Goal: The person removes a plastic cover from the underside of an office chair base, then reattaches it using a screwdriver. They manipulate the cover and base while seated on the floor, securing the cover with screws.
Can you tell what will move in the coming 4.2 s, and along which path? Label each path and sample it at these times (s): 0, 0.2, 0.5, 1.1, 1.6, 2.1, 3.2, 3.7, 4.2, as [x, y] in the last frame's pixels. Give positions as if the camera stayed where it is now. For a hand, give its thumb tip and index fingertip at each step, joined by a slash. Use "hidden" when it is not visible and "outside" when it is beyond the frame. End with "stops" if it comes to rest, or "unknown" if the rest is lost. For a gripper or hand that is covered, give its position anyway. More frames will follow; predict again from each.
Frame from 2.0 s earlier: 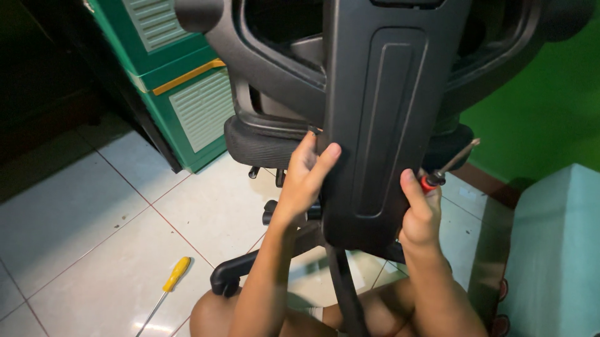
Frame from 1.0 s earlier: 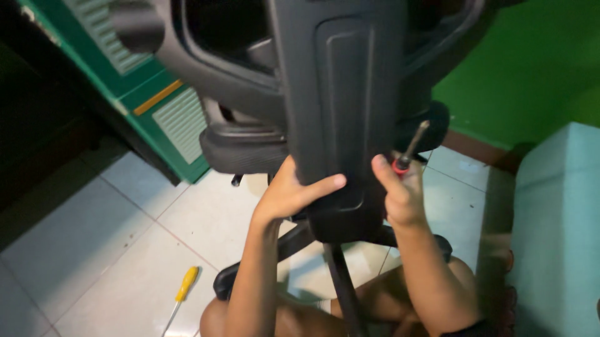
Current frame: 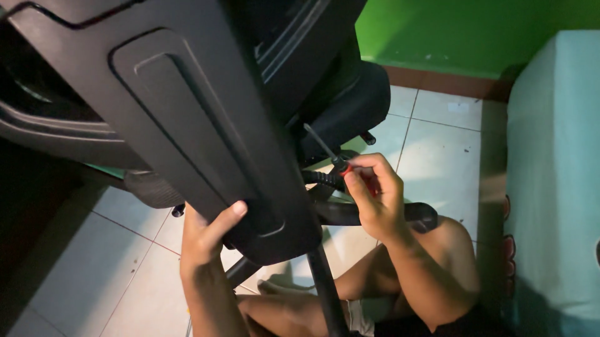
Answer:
black office chair with plastic back cover: [216, 140] [217, 141] [219, 140] [221, 141] [225, 138] [229, 138] [239, 135] [236, 136] [243, 136]
left hand: [239, 207]/[224, 169] [239, 208]/[224, 169] [243, 208]/[230, 170] [243, 207]/[229, 168] [248, 206]/[236, 168] [251, 204]/[239, 167] [257, 199]/[256, 176] stops

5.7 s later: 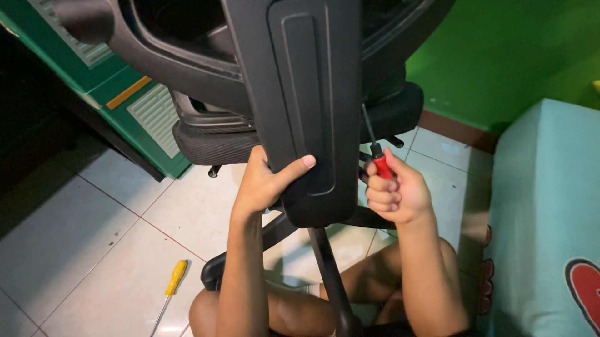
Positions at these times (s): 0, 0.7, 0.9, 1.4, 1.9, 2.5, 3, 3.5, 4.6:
right hand: [384, 154]/[372, 168] [373, 162]/[377, 161] [377, 154]/[371, 162] [380, 151]/[369, 163] [381, 153]/[371, 164] [375, 157]/[371, 164] [366, 163]/[366, 161] [376, 159]/[383, 158] [379, 154]/[368, 165]

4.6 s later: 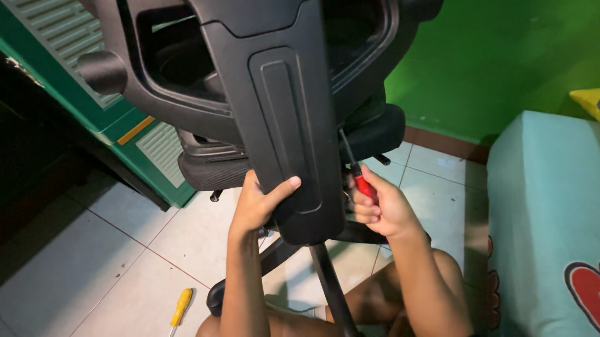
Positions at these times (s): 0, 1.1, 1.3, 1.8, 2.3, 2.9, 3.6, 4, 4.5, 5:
red-handled screwdriver: [356, 169] [370, 172] [353, 172] [353, 168] [354, 169] [352, 170] [354, 174] [354, 169] [350, 172] [350, 174]
black office chair with plastic back cover: [289, 134] [284, 136] [286, 135] [284, 135] [280, 139] [281, 138] [281, 139] [279, 137] [273, 135] [278, 138]
left hand: [295, 182]/[294, 168] [292, 183]/[291, 170] [292, 185]/[291, 171] [290, 185]/[289, 169] [291, 187]/[289, 173] [292, 187]/[289, 169] [292, 187]/[288, 168] [290, 189]/[283, 165] [287, 188]/[277, 160] [289, 189]/[282, 166]
right hand: [364, 171]/[355, 182] [370, 178]/[372, 173] [358, 184]/[362, 179] [357, 180]/[364, 173] [354, 177]/[364, 170] [350, 179]/[358, 174] [356, 177]/[351, 180] [358, 174]/[359, 178] [354, 175]/[351, 182] [354, 173]/[351, 181]

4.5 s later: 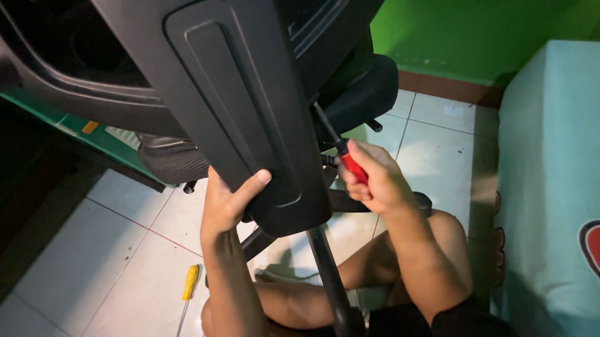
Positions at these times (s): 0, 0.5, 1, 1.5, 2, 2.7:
red-handled screwdriver: [342, 147] [342, 149] [340, 145] [339, 170] [354, 167] [359, 169]
black office chair with plastic back cover: [242, 110] [248, 115] [245, 113] [248, 107] [259, 102] [269, 103]
left hand: [265, 175]/[252, 140] [266, 177]/[258, 148] [266, 176]/[260, 150] [265, 168]/[264, 153] [266, 168]/[266, 149] [268, 169]/[274, 154]
right hand: [346, 151]/[344, 158] [346, 149]/[344, 157] [352, 147]/[341, 160] [323, 189]/[328, 176] [327, 181]/[329, 172] [339, 177]/[316, 148]

